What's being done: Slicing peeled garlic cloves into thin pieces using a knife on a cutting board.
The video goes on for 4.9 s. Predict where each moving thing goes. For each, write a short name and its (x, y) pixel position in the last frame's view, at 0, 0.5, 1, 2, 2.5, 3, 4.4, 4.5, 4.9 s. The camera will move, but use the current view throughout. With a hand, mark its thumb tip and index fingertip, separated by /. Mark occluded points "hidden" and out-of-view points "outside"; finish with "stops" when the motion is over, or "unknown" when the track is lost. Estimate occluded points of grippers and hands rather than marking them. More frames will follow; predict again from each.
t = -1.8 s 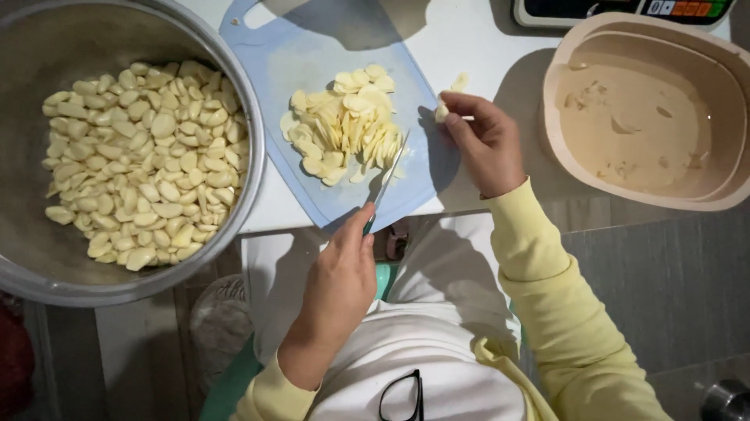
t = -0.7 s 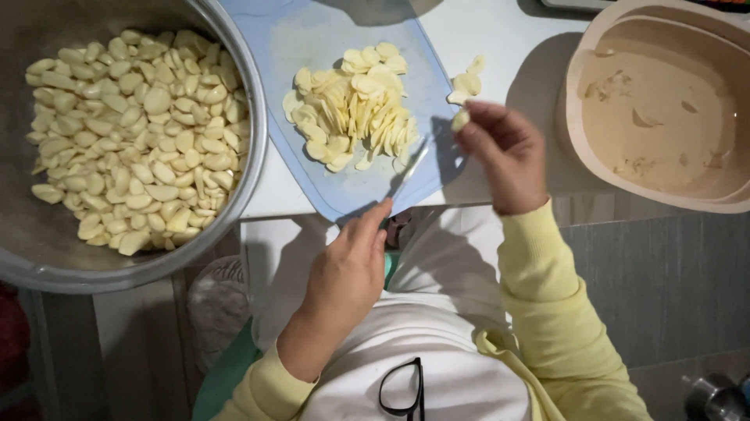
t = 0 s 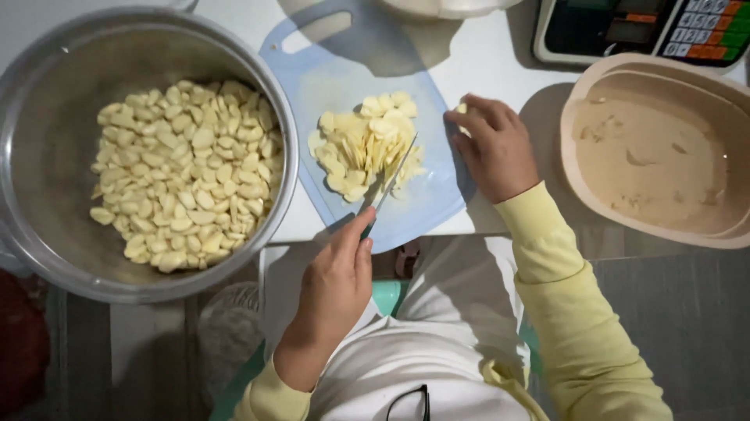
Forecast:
small knife with teal handle: (390, 185) (392, 184) (383, 184) (373, 178) (379, 188) (378, 225) (412, 224) stops
small peeled garlic clove: hidden hidden hidden hidden outside (447, 78) (431, 196) stops
left hand: (368, 245)/(373, 212) (366, 250)/(371, 217) (359, 240)/(365, 206) (348, 231)/(355, 202) (352, 247)/(359, 213) (353, 283)/(359, 244) (386, 276)/(395, 246) stops
right hand: (459, 132)/(451, 115) (461, 130)/(457, 125) outside outside outside (464, 94)/(455, 51) (429, 204)/(435, 196) stops

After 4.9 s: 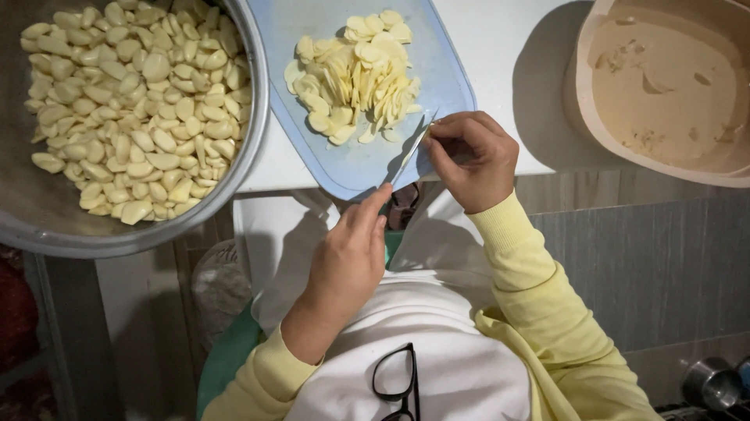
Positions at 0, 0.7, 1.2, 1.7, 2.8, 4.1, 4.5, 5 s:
small knife with teal handle: (410, 158) (412, 154) (418, 144) (414, 138) (421, 137) (418, 145) (412, 148) (417, 153)
left hand: (379, 221)/(389, 189) (381, 215)/(392, 182) (387, 200)/(399, 170) (381, 201)/(394, 170) (393, 194)/(403, 166) (389, 202)/(402, 172) (382, 205)/(394, 173) (383, 218)/(398, 184)

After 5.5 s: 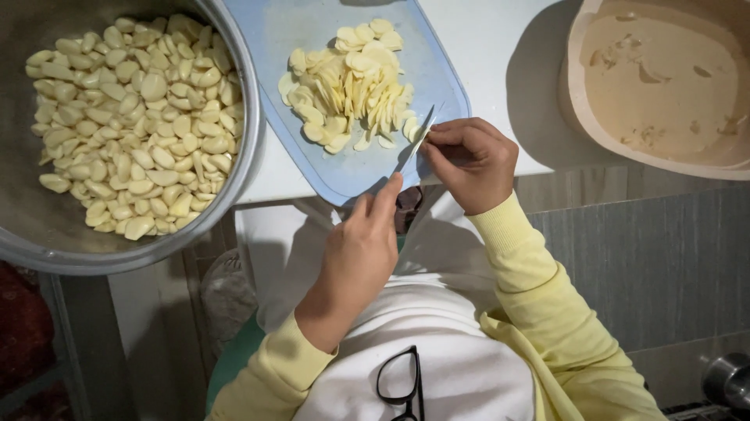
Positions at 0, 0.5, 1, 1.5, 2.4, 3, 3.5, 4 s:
small knife with teal handle: (415, 149) (415, 150) (390, 164) (377, 155) (387, 146) (408, 147) (413, 150) (412, 153)
peeled garlic clove: hidden hidden hidden hidden (419, 83) (432, 138) (424, 135) (424, 138)
left hand: (387, 211)/(398, 179) (384, 216)/(398, 180) (370, 204)/(385, 170) (362, 198)/(375, 168) (375, 186)/(381, 157) (383, 207)/(391, 172) (390, 207)/(397, 173) (386, 217)/(395, 183)
right hand: (424, 145)/(432, 134) (424, 144)/(432, 135) (491, 38)/(504, 26) (139, 22)/(107, 43) (428, 95)/(418, 66) (436, 145)/(442, 123) (429, 146)/(438, 131) (427, 143)/(440, 130)

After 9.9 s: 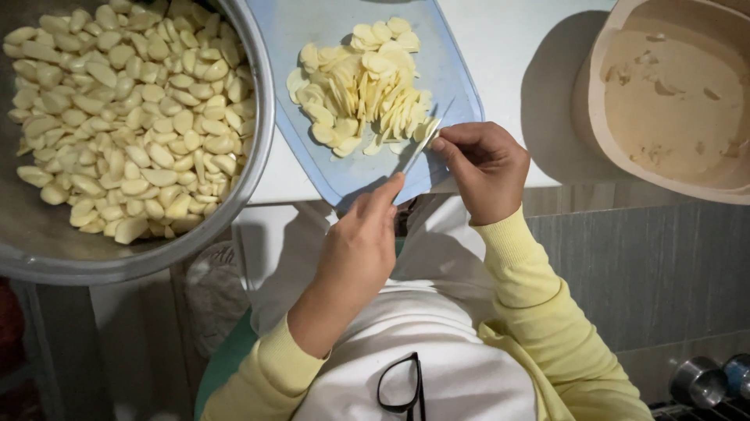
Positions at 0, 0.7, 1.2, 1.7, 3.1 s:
left hand: (388, 207)/(402, 175) (384, 218)/(399, 186) (389, 211)/(403, 179) (392, 208)/(406, 177) (382, 222)/(397, 189)

